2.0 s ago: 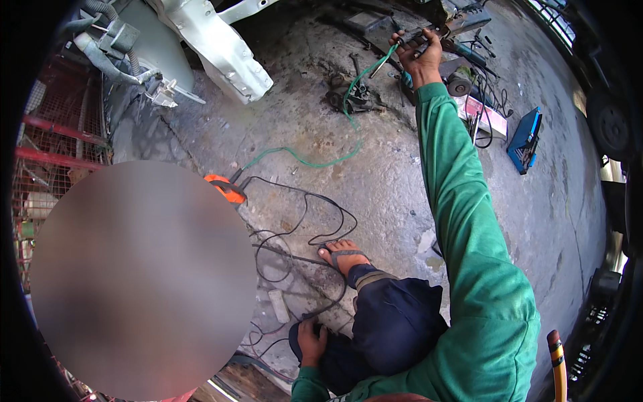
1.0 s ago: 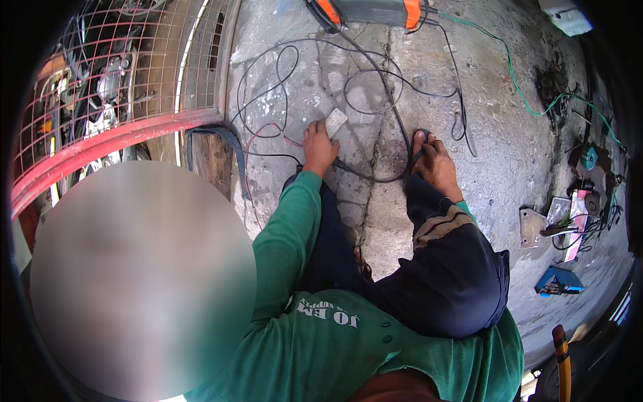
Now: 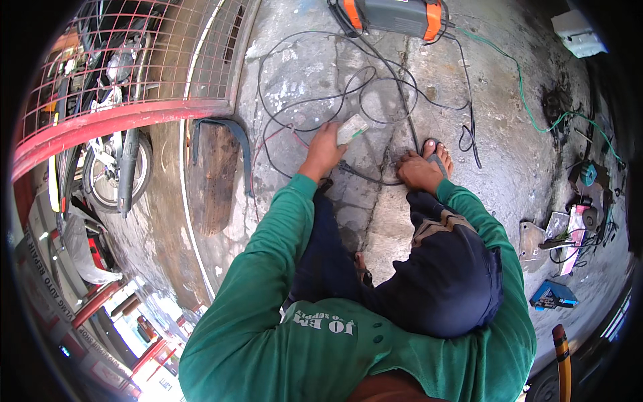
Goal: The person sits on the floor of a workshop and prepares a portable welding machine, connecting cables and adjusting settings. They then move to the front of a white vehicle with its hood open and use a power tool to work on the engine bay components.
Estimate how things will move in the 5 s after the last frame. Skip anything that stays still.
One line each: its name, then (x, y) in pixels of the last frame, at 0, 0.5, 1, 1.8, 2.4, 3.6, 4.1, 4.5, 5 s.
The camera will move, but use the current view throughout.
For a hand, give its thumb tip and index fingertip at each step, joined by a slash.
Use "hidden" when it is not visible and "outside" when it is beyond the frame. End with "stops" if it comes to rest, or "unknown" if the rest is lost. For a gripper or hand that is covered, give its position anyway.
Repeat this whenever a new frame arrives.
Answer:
white power strip: (351, 130) (337, 120) stops
black welder power cord with plug: (345, 166) (340, 158) hidden hidden hidden (298, 92) stops
left hand: (344, 145)/(339, 122) (281, 176)/(279, 168) (236, 145)/(235, 134) (245, 350)/(271, 337) (374, 171)/(373, 165) (373, 119)/(381, 91) (343, 285)/(366, 268) (320, 261)/(324, 250) (450, 170)/(446, 160)
right hand: (404, 175)/(404, 174) (408, 183)/(403, 176) (392, 186)/(382, 148) unknown

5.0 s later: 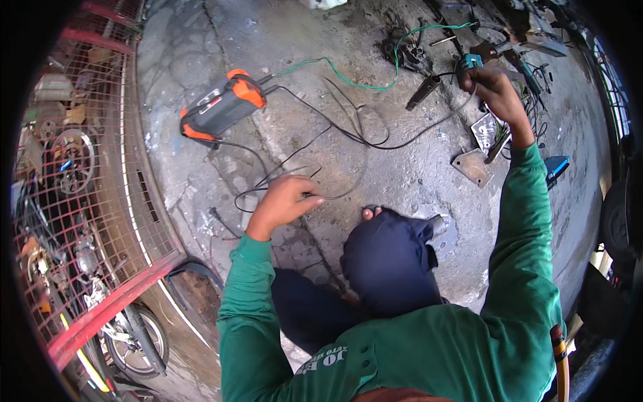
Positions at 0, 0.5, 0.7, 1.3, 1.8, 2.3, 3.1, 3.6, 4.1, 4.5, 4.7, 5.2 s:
black electrode holder with cable: (424, 91) (428, 102) (442, 117) (489, 143) (449, 127) (384, 102) (381, 86) (448, 139) (459, 119) (480, 161) (461, 165) (432, 151)
thin gray welding rod: hidden hidden hidden hidden hidden hidden (409, 74) (456, 95) (447, 97) (369, 58) (349, 93) (362, 83)
left hand: (320, 202)/(316, 195) (349, 97)/(348, 95) (324, 92)/(317, 88) (362, 97)/(364, 95) (461, 113)/(467, 127) (393, 122)/(393, 101) (367, 79)/(396, 85) (455, 144)/(445, 134) (437, 132)/(437, 112) (380, 89)/(382, 68) (362, 77)/(369, 73) (318, 54)/(339, 65)
right hand: (470, 88)/(468, 84) (478, 122)/(473, 116) (490, 154)/(486, 149) (536, 177)/(537, 164) (470, 203)/(470, 192) (477, 86)/(479, 83) (402, 130)/(400, 111) (455, 129)/(445, 126) (448, 111)/(450, 109) (475, 179)/(470, 146) (452, 168)/(450, 153) (436, 154)/(418, 154)

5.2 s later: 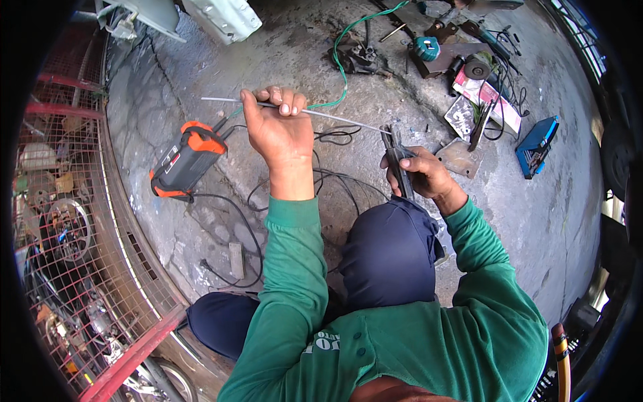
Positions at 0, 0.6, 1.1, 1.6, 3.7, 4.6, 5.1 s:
white power strip: (236, 260) (236, 260) (236, 260) (236, 260) (202, 257) (191, 256) (188, 258)
black electrode holder with cable: (399, 161) (391, 163) (408, 158) (489, 138) hidden hidden hidden
black welder power cord with plug: (204, 263) (204, 263) (204, 263) (204, 263) (220, 202) (227, 230) (227, 232)
left hand: (240, 94)/(264, 98) (245, 90)/(279, 103) (266, 88)/(293, 91) (204, 203)/(202, 189) (199, 259)/(205, 245) (191, 255)/(193, 240) (189, 257)/(190, 243)
right hand: (403, 164)/(385, 168) (397, 160)/(384, 167) (419, 195)/(396, 163) (491, 128)/(489, 128) (202, 221)/(205, 214) (205, 248)/(220, 239) (203, 253)/(217, 241)

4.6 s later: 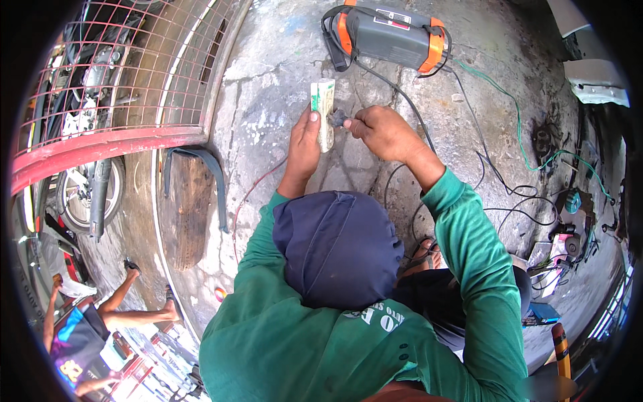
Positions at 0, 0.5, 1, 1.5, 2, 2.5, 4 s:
white power strip: (323, 115) (321, 112) (326, 116) (317, 98) (262, 82) stops
black welder power cord with plug: (339, 119) (336, 119) (334, 121) (325, 107) (264, 81) stops
left hand: (314, 111)/(325, 98) (312, 110)/(320, 97) (309, 109)/(326, 109) (308, 92)/(313, 94) (262, 52)/(258, 54) (349, 18)/(343, 23) (405, 48)/(425, 23)
right hand: (345, 124)/(361, 133) (341, 128)/(360, 132) (340, 131)/(364, 130) (362, 107)/(383, 92) (516, 242)/(528, 196) (490, 243)/(497, 211) (339, 326)/(338, 317)

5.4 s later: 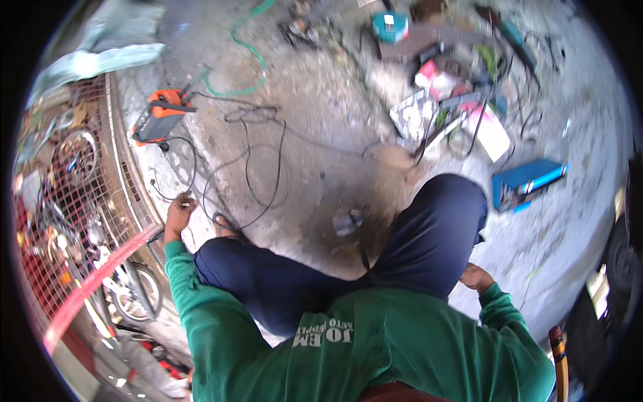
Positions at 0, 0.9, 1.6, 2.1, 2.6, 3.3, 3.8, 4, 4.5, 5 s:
metal plate bracket with welded bar: (395, 159) (395, 159) (395, 159) (395, 159) (395, 159) (395, 159) (395, 159) (398, 158) (395, 161) (389, 118)
left hand: (196, 202)/(189, 193) (276, 101)/(257, 77) (299, 59)/(285, 53) (334, 97)/(339, 88) (405, 77)/(403, 69) (339, 114)/(338, 103) (325, 132)/(321, 129) (328, 117)/(326, 110) (388, 148)/(389, 141) (362, 110)/(363, 107)
right hand: (452, 281)/(446, 273) (371, 159)/(370, 146) (371, 159)/(376, 149) (377, 164)/(382, 153) (385, 165)/(389, 156) (427, 152)/(438, 150) (404, 163)/(405, 160) (410, 117)/(409, 113) (427, 117)/(425, 110) (410, 133)/(415, 103)

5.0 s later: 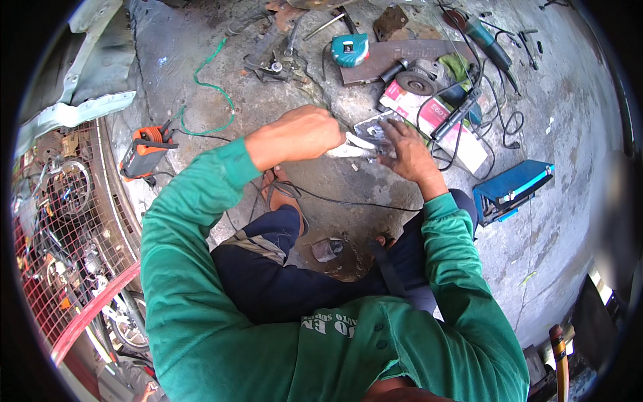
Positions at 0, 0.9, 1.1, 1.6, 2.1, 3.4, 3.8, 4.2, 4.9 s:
metal plate bracket with welded bar: (354, 148) (313, 122) (301, 100) (320, 105) (322, 106) (290, 127) (327, 88) (337, 96) (326, 95)
left hand: (324, 144)/(325, 141) (314, 104)/(308, 94) (297, 102)/(298, 92) (314, 106)/(315, 98) (314, 108)/(313, 99) (281, 131)/(295, 148) (295, 149)/(289, 159) (316, 143)/(313, 152) (342, 151)/(340, 146)
right hand: (380, 159)/(382, 127) (344, 171)/(361, 168) (347, 158)/(364, 157) (354, 160)/(370, 163) (359, 154)/(381, 171) (292, 138)/(280, 153) (312, 143)/(306, 168) (339, 148)/(351, 156) (570, 197)/(566, 184)

